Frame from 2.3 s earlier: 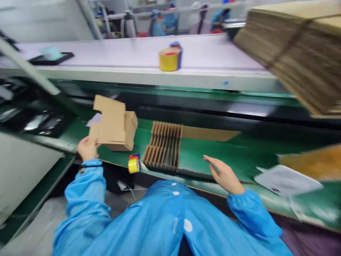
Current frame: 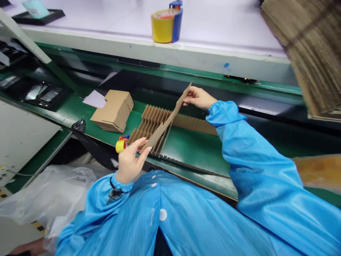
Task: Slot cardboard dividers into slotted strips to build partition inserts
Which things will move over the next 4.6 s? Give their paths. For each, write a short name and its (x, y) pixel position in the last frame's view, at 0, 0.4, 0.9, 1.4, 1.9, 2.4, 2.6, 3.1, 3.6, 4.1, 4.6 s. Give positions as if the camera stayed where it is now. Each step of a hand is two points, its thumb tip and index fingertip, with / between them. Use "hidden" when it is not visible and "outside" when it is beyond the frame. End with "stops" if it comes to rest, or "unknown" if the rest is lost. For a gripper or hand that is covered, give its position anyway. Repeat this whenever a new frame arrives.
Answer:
notched cardboard divider: (170, 119) (174, 124) (174, 127) (173, 127) (176, 125) (176, 126) (175, 126) (174, 127) (174, 126) (173, 128) (172, 130)
left hand: (148, 148)/(146, 141) (165, 144)/(164, 142) (168, 144)/(165, 145) (169, 140)/(165, 144) (169, 139)/(165, 143) (168, 139)/(164, 143) (167, 139)/(163, 143) (165, 139)/(161, 142) (165, 145)/(162, 148) (164, 150)/(162, 149) (163, 152)/(161, 149)
right hand: (181, 103)/(182, 96) (178, 107)/(177, 101) (176, 112)/(176, 107) (178, 114)/(175, 108) (172, 163)/(170, 159) (165, 159)/(164, 160) (164, 158)/(164, 160) (166, 159)/(165, 161) (166, 158)/(165, 159) (166, 158)/(165, 160) (167, 157)/(167, 158)

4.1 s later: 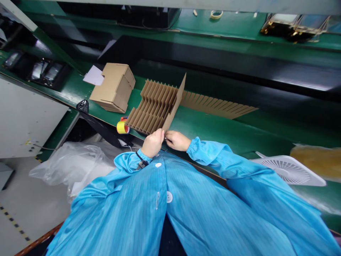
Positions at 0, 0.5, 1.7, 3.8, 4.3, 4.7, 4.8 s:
notched cardboard divider: (175, 107) (175, 110) (175, 109) (170, 115) stops
notched cardboard divider: hidden hidden (106, 84) hidden hidden (92, 72) (104, 65)
left hand: (163, 132)/(162, 131) (163, 134)/(161, 132) (168, 134)/(170, 123) unknown
right hand: (166, 141)/(165, 143) (167, 140)/(167, 141) (177, 120)/(170, 116) (203, 139)/(200, 136) (193, 136)/(188, 132) (195, 139)/(190, 136) (190, 130)/(190, 123)

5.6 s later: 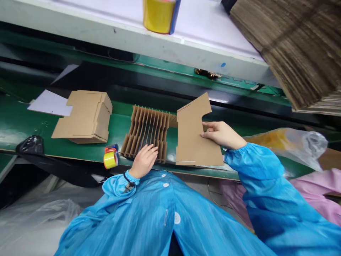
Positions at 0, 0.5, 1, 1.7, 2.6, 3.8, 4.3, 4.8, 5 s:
notched cardboard divider: (193, 135) (182, 133) (176, 132) (173, 135) stops
notched cardboard divider: (81, 115) (81, 115) (81, 115) (81, 115) (81, 115) hidden hidden (149, 126) (170, 126)
left hand: (155, 156)/(159, 153) (156, 158)/(160, 156) (158, 159)/(159, 157) (163, 162)/(165, 160) (164, 161)/(169, 159) unknown
right hand: (201, 135)/(197, 125) (190, 134)/(186, 129) (182, 135)/(178, 133) (176, 140)/(174, 138) (172, 143)/(172, 138) (167, 139)/(165, 140) (169, 140)/(170, 140) (167, 140)/(173, 122) (189, 141)/(193, 127)

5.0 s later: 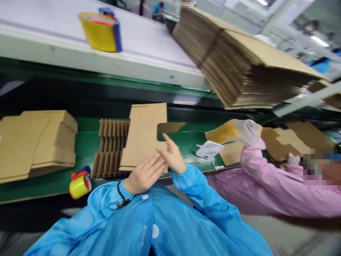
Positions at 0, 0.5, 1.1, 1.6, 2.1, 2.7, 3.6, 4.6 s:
notched cardboard divider: (144, 135) (163, 138) (155, 138) (153, 137) (151, 138) (150, 139) (150, 141) (152, 143)
left hand: (158, 174)/(164, 168) (148, 171)/(150, 165) stops
right hand: (160, 148)/(162, 133) (175, 142)/(172, 136) (164, 141)/(160, 136) (162, 141)/(157, 136) (155, 153)/(152, 144) (154, 153)/(152, 143) (148, 143)/(154, 137) (154, 128)/(152, 130)

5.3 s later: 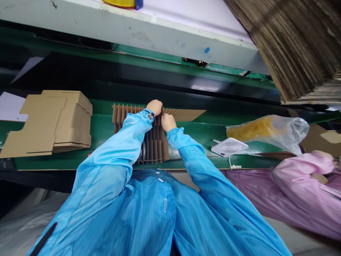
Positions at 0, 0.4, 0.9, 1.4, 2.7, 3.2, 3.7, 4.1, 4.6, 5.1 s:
notched cardboard divider: (39, 124) (39, 124) (39, 124) (39, 124) (39, 124) (43, 127) (30, 130) (83, 116) (147, 126) (175, 130)
left hand: (159, 109)/(160, 109) (158, 109)/(159, 109) (158, 107)/(159, 108) (158, 108)/(159, 109) (84, 144)/(85, 138) (44, 137)/(13, 139) (13, 138)/outside (104, 167)/(107, 167) (163, 167)/(165, 159) (158, 162)/(160, 155)
right hand: (163, 116)/(162, 118) (161, 120)/(161, 122) (166, 147)/(168, 153) (162, 149)/(165, 156) (160, 125)/(159, 119) (168, 135)/(164, 130) (169, 145)/(166, 142) (162, 139)/(150, 133) unknown

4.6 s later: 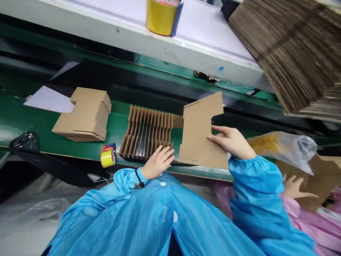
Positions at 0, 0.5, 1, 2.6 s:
notched cardboard divider: (164, 123) (186, 132) (183, 131) (176, 137)
left hand: (172, 165)/(175, 158) (166, 162)/(169, 155) stops

